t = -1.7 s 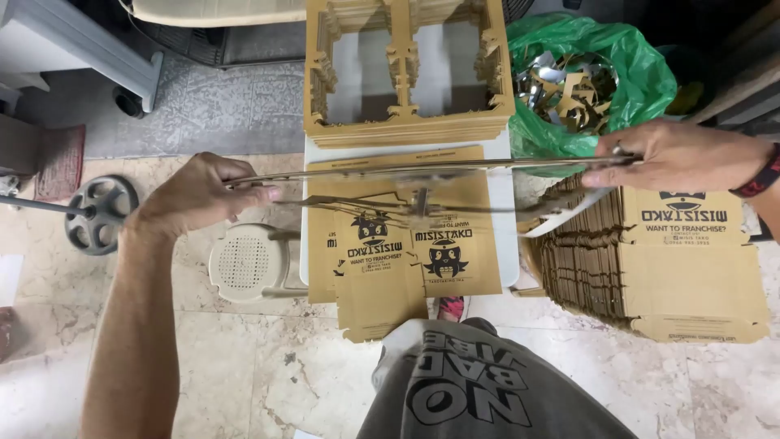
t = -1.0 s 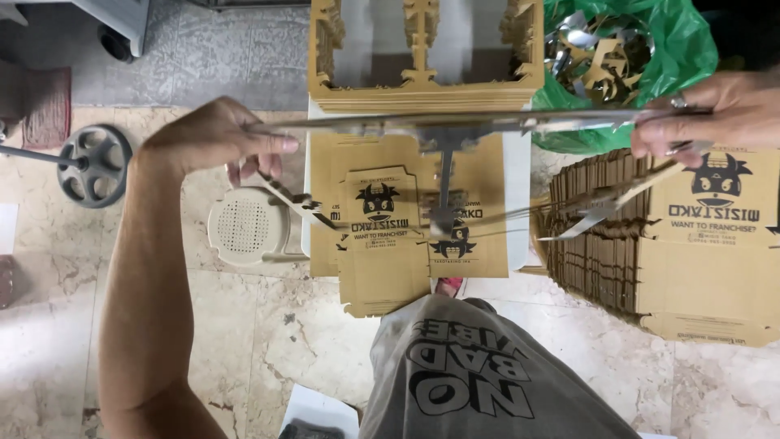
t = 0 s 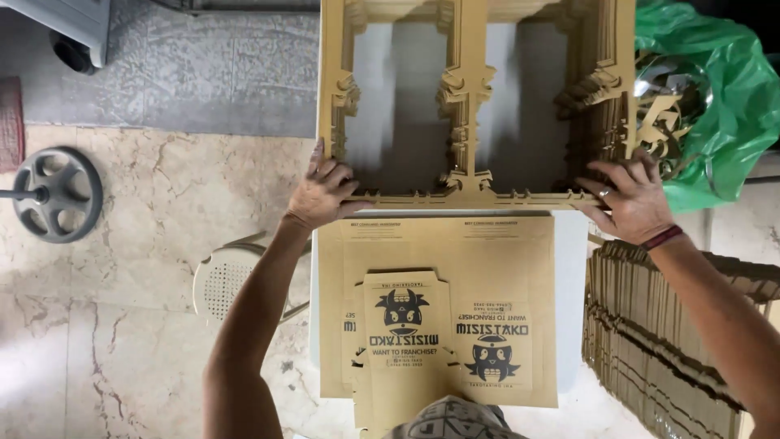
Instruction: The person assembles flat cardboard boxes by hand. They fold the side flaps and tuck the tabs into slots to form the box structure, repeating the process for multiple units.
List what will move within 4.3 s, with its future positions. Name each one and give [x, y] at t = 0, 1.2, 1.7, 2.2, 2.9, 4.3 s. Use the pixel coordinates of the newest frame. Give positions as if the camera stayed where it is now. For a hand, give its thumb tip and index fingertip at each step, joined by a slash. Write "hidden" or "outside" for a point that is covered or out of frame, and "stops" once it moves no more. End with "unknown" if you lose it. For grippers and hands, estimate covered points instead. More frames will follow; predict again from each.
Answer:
die-cut cardboard waste frame: [469, 79] [459, 80] [463, 90] [460, 90] stops
left hand: [374, 210]/[354, 187] [322, 154]/[314, 154] [365, 212]/[357, 182] [352, 214]/[347, 194] [351, 208]/[348, 195] [348, 204]/[343, 207]
right hand: [576, 208]/[582, 181] [597, 158]/[621, 156] [578, 216]/[579, 196] [575, 214]/[581, 195] [547, 205]/[558, 202] [548, 206]/[559, 207]

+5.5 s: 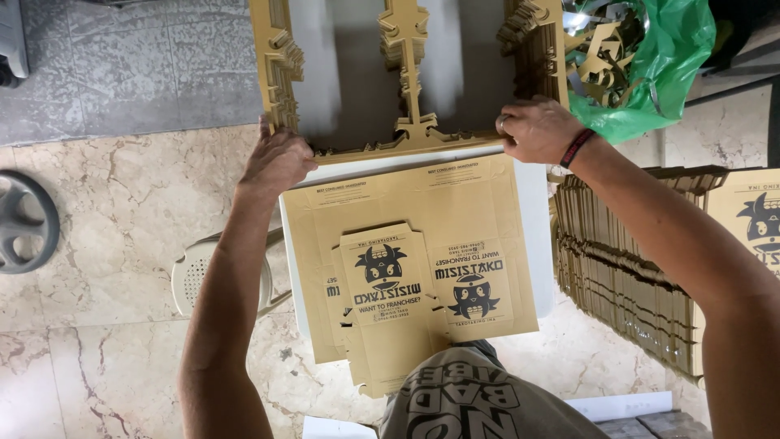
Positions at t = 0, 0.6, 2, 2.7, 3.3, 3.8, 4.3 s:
left hand: [317, 164]/[309, 165] [318, 165]/[310, 167] [315, 163]/[308, 165] [328, 166]/[310, 156] [327, 163]/[313, 154] [323, 167]/[313, 154] [327, 167]/[315, 147]
right hand: [502, 135]/[517, 137] [502, 130]/[520, 134] [471, 139]/[477, 133] [467, 141]/[485, 139] [471, 140]/[476, 131] [464, 145]/[473, 136] [473, 148]/[464, 126]

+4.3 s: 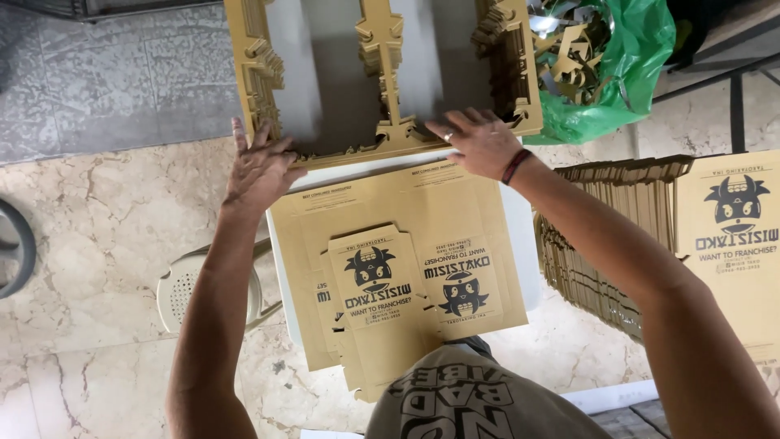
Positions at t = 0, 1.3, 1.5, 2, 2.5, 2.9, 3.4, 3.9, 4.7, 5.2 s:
die-cut cardboard waste frame: [381, 39] [381, 35] [388, 54] [388, 54] [388, 54] [388, 54] [388, 54] [388, 54] [367, 32] [327, 156]
bunch of cut-out box blanks: [381, 307] [381, 307] [381, 307] [382, 310] [459, 320] [754, 268] [728, 250] [734, 287] stops
left hand: [310, 173]/[297, 154] [272, 150]/[240, 138] [252, 182]/[210, 166] [372, 374]/[343, 368] [429, 392]/[412, 361] [679, 357]/[649, 309] [537, 295]/[529, 270] [234, 72]/[193, 64] [246, 67]/[209, 56] [328, 328]/[296, 318]
right hand: [452, 148]/[442, 126] [522, 132]/[538, 98] [535, 152]/[554, 101] [442, 343]/[447, 317] [519, 318]/[518, 291] outside outside [562, 137]/[558, 122] [532, 107]/[535, 97] [507, 288]/[518, 269]

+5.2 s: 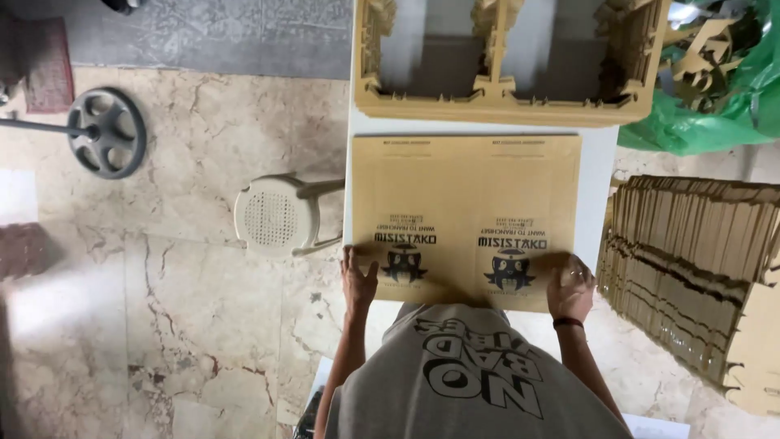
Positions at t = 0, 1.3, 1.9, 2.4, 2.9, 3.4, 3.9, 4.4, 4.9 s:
left hand: [376, 262]/[351, 246] [364, 267]/[356, 249] [456, 284]/[459, 245] [524, 315]/[557, 268] [520, 309]/[556, 268] [547, 288]/[563, 249] [537, 252]/[569, 227] [562, 254]/[560, 199] [563, 262]/[565, 205]
right hand: [555, 274]/[573, 258] [571, 310]/[556, 285] [544, 320]/[543, 322] [534, 319]/[523, 323] [528, 323]/[523, 334] [579, 312]/[564, 318] [574, 276]/[562, 298] [568, 275]/[562, 283] [579, 260]/[578, 280]

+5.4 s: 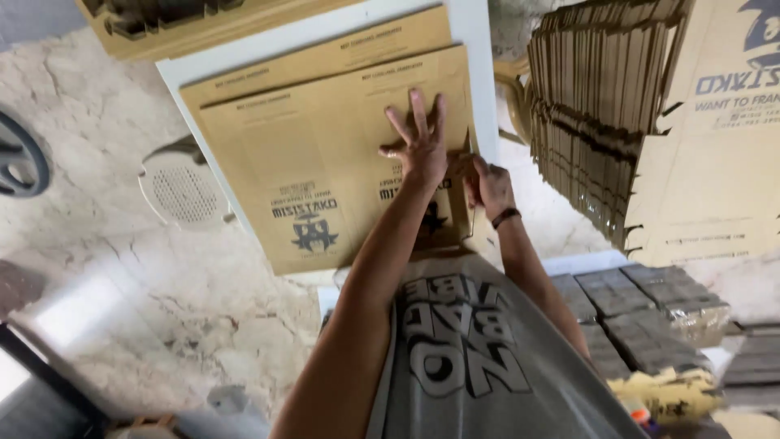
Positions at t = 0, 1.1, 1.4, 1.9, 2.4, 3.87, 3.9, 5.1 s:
printed die-cut cardboard sheet: [347, 159] [351, 153] [347, 164] [341, 180] [352, 176] [316, 189] [313, 186] [335, 159]
left hand: [426, 149]/[439, 90] [430, 150]/[449, 90] [391, 196]/[381, 147] [340, 249]/[333, 193] [344, 244]/[335, 187] [243, 242]/[235, 228] [244, 244]/[244, 233] [246, 204]/[266, 214]
right hand: [473, 147]/[473, 171] [517, 160]/[516, 156] [442, 254]/[438, 258] [341, 259]/[347, 257] [346, 256]/[352, 252] [263, 277]/[275, 277] [259, 282]/[273, 280] [257, 193]/[286, 209]

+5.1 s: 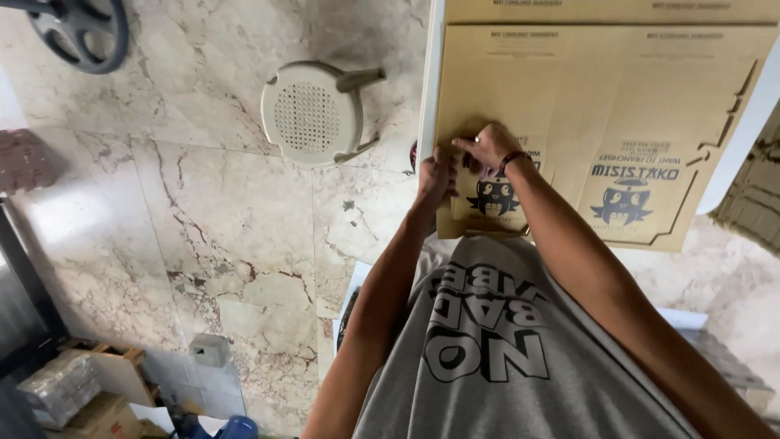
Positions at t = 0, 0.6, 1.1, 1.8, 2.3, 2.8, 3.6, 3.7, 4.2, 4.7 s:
printed die-cut cardboard sheet: [579, 132] [567, 136] [577, 136] [567, 145] [563, 151] [573, 133] [587, 129] [584, 131] [589, 128] [581, 138]
left hand: [438, 150]/[454, 169] [449, 139]/[456, 157] [458, 126]/[477, 145] [457, 213]/[466, 207] [444, 230]/[419, 204] [568, 127]/[555, 59] [556, 140]/[550, 74] [550, 149]/[542, 86] [534, 145]/[540, 88] [591, 155]/[562, 170]
right hand: [456, 143]/[480, 169] [457, 157]/[469, 173] [464, 165]/[468, 168] [553, 216]/[584, 212] [548, 203]/[565, 224] [569, 185]/[554, 186] [581, 159]/[556, 175] [575, 155]/[559, 172] [596, 161]/[579, 183] [595, 160]/[602, 192]

